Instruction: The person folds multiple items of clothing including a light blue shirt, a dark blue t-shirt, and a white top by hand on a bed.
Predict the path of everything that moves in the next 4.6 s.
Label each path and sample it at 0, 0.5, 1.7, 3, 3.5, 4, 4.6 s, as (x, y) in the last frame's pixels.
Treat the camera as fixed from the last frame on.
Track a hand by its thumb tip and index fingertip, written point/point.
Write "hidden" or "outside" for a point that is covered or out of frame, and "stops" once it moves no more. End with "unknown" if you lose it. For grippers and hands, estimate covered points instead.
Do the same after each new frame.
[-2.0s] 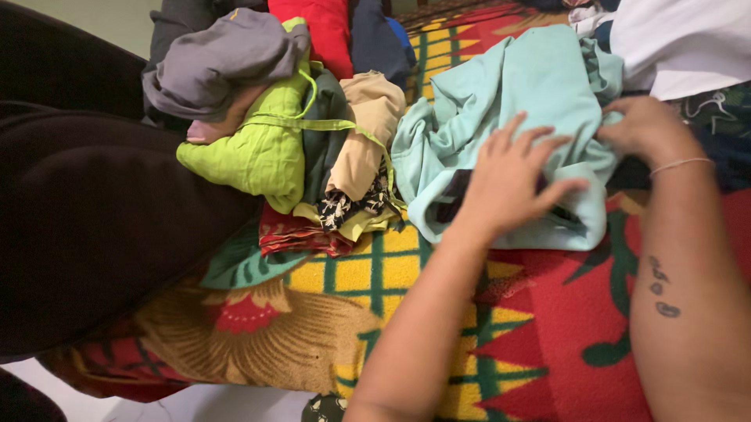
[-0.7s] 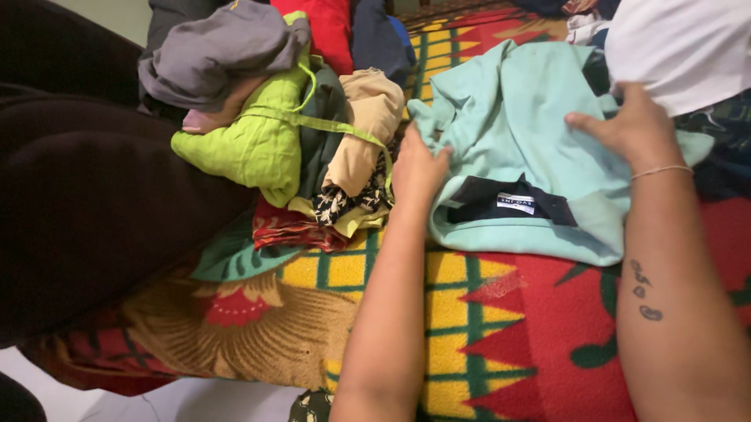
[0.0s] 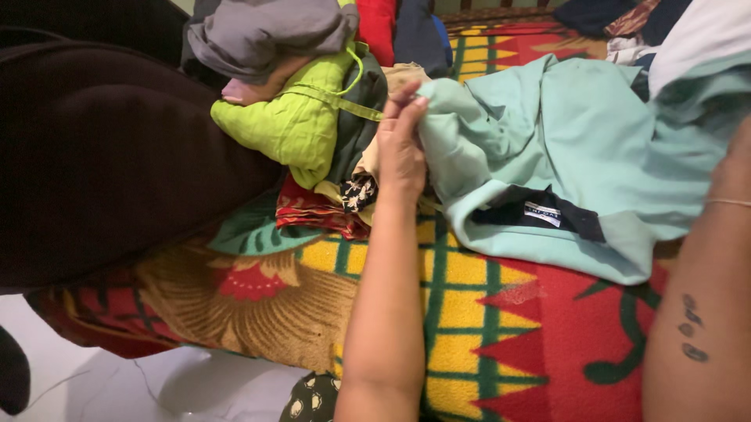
light blue shirt: (557, 158) (552, 158) (568, 149) (552, 158) (519, 159) (534, 170) (502, 214)
left hand: (419, 103)/(416, 86) (455, 126)/(435, 108) (441, 101)/(441, 77) (530, 151)/(544, 120) (433, 120)/(443, 105) (525, 179)/(469, 118) (476, 164)/(494, 129)
right hand: (651, 122)/(683, 80) (636, 190)/(639, 121) unknown

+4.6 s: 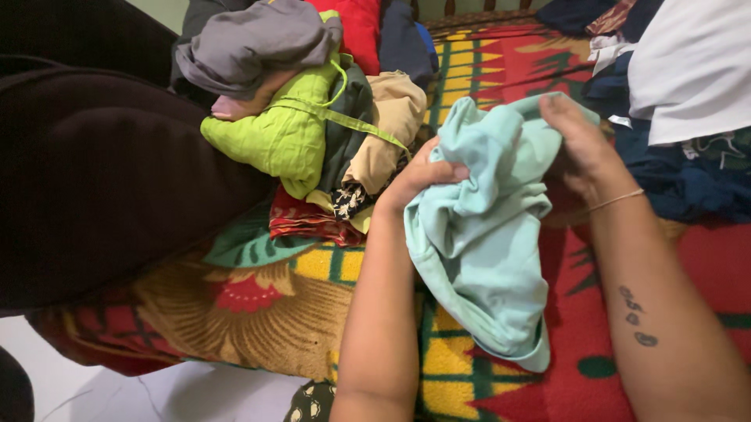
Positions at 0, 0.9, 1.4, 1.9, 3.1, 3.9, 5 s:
light blue shirt: (487, 217) (534, 145) (467, 130) (517, 216) (454, 110) (528, 142) (582, 157)
left hand: (458, 170)/(475, 135) (402, 89)/(381, 56) (350, 60)/(324, 14) (401, 222)/(407, 197) (388, 190)/(378, 149) (488, 171)/(479, 138) (535, 182)/(538, 135)
right hand: (551, 99)/(554, 91) outside unknown

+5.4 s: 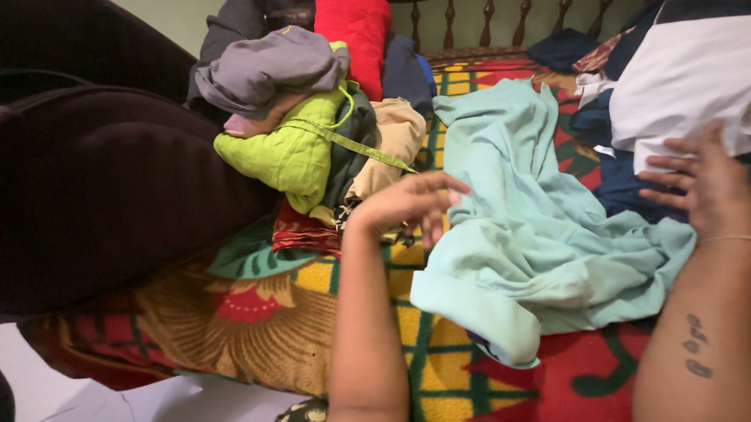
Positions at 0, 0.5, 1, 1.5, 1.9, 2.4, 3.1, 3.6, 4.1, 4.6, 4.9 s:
light blue shirt: (528, 223) (505, 221) (512, 209) (505, 214) (514, 219) (533, 236) (531, 178) (504, 167) (522, 177) (548, 167) (534, 181)
left hand: (450, 197)/(462, 192) (476, 201)/(449, 207) (455, 188)/(439, 181) (477, 174)/(451, 163) (500, 200)/(499, 160) (534, 248)/(565, 223) (471, 160)/(476, 134) (478, 180)/(466, 157) (490, 215)/(479, 192) (525, 209)/(521, 188) (536, 264)/(533, 237)
right hand: (714, 125)/(667, 146) (515, 197)/(547, 158) (579, 166)/(582, 152) (519, 212)/(501, 177) (538, 157)/(551, 154) (531, 180)/(548, 136) (582, 78)/(619, 36) (546, 161)/(570, 124) (567, 201)/(587, 178) (641, 165)/(660, 169) (606, 211)/(639, 185)

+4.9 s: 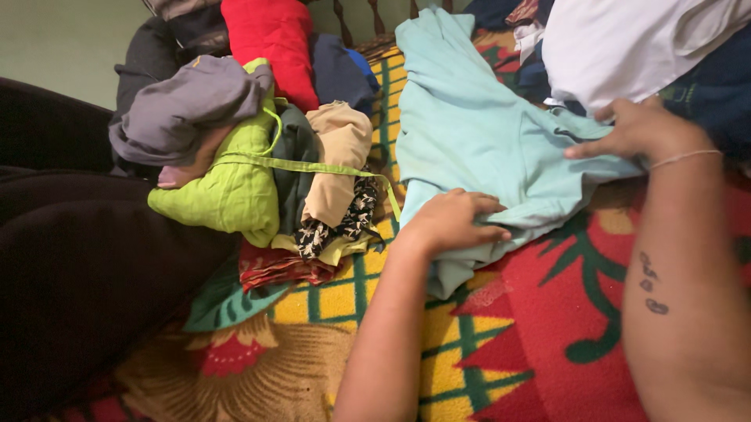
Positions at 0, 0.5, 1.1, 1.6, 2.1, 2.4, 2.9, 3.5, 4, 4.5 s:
light blue shirt: (487, 152) (488, 150) (456, 154) (456, 151) (457, 150) (460, 153) (454, 152) (468, 120) (471, 127) (473, 125)
left hand: (506, 241)/(500, 212) (502, 217)/(496, 200) (470, 204)/(469, 200) (407, 188)/(422, 165) (408, 194)/(427, 167) (407, 197)/(430, 165) (418, 201)/(431, 164) (421, 168)/(432, 178) (455, 182)/(430, 187) (424, 146)/(415, 165)
right hand: (576, 158)/(606, 119) (572, 122)/(579, 102) (469, 145)/(466, 101) (479, 193)/(439, 173) (487, 200)/(458, 171) (526, 184)/(502, 140) (497, 216)/(455, 184) (500, 120)/(502, 128) (502, 121)/(516, 101) (528, 99)/(529, 93)

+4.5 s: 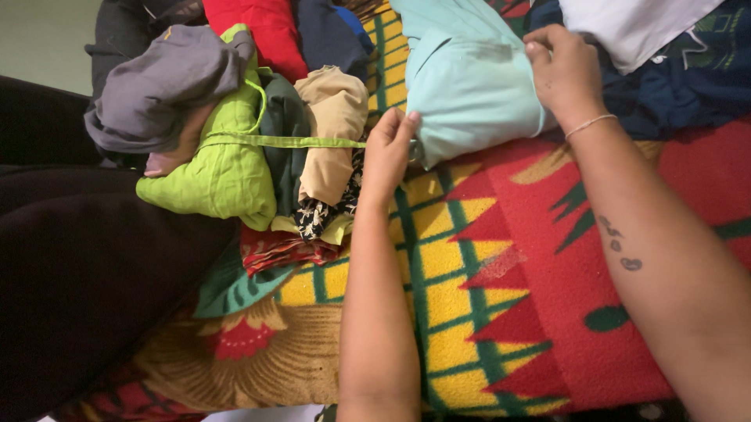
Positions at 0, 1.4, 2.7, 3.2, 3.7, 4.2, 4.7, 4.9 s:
light blue shirt: (469, 82) (468, 89) (461, 83) (464, 105) (441, 85) (457, 106) (444, 93) (443, 91)
left hand: (415, 112)/(408, 135) (443, 176)/(421, 103) (440, 172)/(397, 88) (430, 158)/(418, 109) (388, 110)/(380, 90) (410, 119)/(413, 126) (397, 102)/(400, 125) (389, 101)/(398, 123)
right hand: (530, 44)/(532, 37) (447, 130)/(438, 87) (463, 133)/(449, 110) (465, 157)/(450, 124) (506, 99)/(495, 88) (473, 99)/(454, 47) (451, 172)/(418, 97) (448, 159)/(424, 104)

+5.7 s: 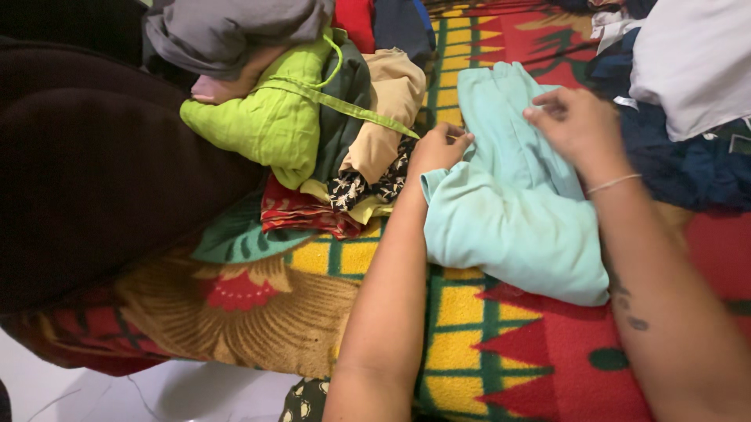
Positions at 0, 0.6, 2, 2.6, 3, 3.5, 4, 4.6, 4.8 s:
light blue shirt: (514, 193) (508, 191) (511, 176) (512, 172) (507, 177) (508, 186) (515, 171) (525, 176) (525, 169)
left hand: (471, 138)/(459, 135) (479, 144)/(463, 132) (478, 109)/(445, 85) (469, 101)/(489, 104) (448, 114)/(424, 91) (464, 140)/(449, 101) (462, 141)/(461, 114) (494, 124)/(507, 121) (502, 156)/(501, 134)
right hand: (524, 118)/(538, 106) (496, 134)/(515, 120) (522, 117)/(530, 70) (528, 119)/(536, 63) (531, 123)/(550, 66) (541, 113)/(549, 75) (485, 278)/(445, 196) (508, 212)/(477, 156) (511, 186)/(510, 136)

